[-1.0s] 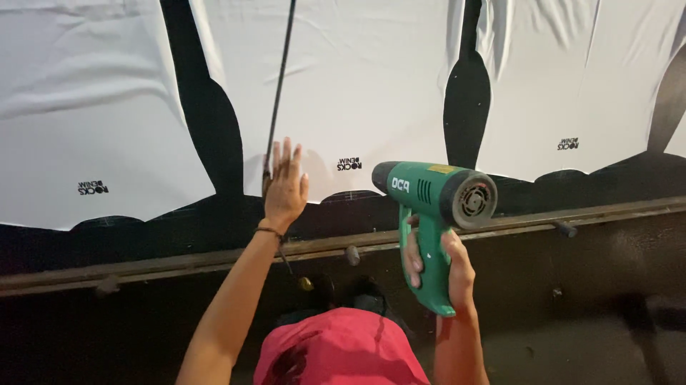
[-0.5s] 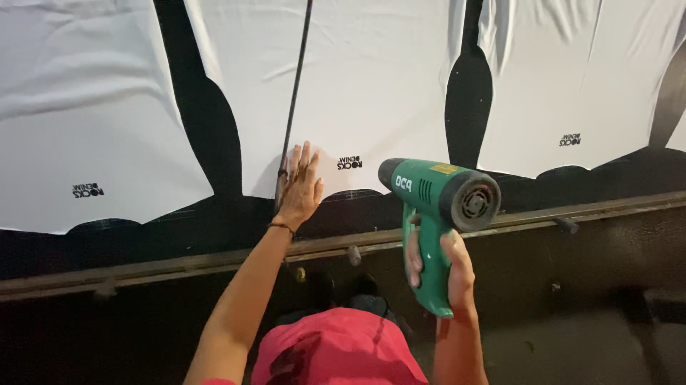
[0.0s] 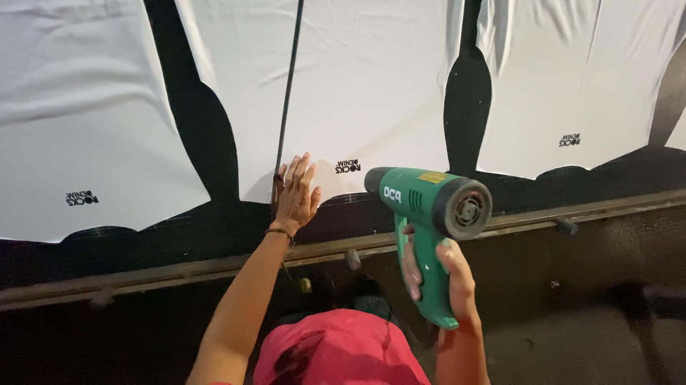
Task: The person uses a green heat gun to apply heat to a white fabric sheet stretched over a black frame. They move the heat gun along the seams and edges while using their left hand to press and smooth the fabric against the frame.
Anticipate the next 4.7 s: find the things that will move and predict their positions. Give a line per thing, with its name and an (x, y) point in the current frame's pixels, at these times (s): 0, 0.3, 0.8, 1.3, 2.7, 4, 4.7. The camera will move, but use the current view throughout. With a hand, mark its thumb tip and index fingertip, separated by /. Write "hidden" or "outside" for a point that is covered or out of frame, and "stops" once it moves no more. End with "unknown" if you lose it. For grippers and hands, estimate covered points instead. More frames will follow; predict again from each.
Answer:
black power cord: (288, 94) (286, 95) (287, 96) (286, 96) (292, 101) (308, 90) (312, 91)
left hand: (319, 185)/(314, 165) (319, 189)/(314, 170) (320, 189)/(316, 170) (314, 185)/(309, 164) (316, 185)/(317, 169) (331, 192)/(336, 169) (338, 195)/(339, 173)
right hand: (440, 247)/(401, 229) (425, 247)/(393, 226) (440, 238)/(406, 224) (435, 247)/(396, 231) (431, 252)/(395, 233) (452, 245)/(411, 229) (456, 246)/(410, 237)

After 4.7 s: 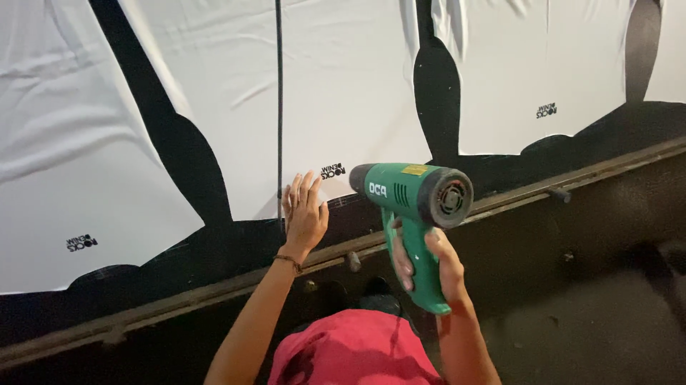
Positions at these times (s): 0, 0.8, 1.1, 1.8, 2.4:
green heat gun: (413, 209) (424, 206) (401, 205) (399, 200) (319, 227)
black power cord: (281, 105) (279, 108) (279, 108) (256, 102) (200, 126)
left hand: (324, 201)/(321, 179) (337, 208)/(346, 179) (314, 203)/(313, 179) (289, 210)/(252, 195) (228, 230)/(193, 223)
right hand: (432, 231)/(390, 230) (440, 231)/(398, 217) (426, 228)/(383, 220) (415, 239)/(380, 220) (334, 266)/(304, 243)

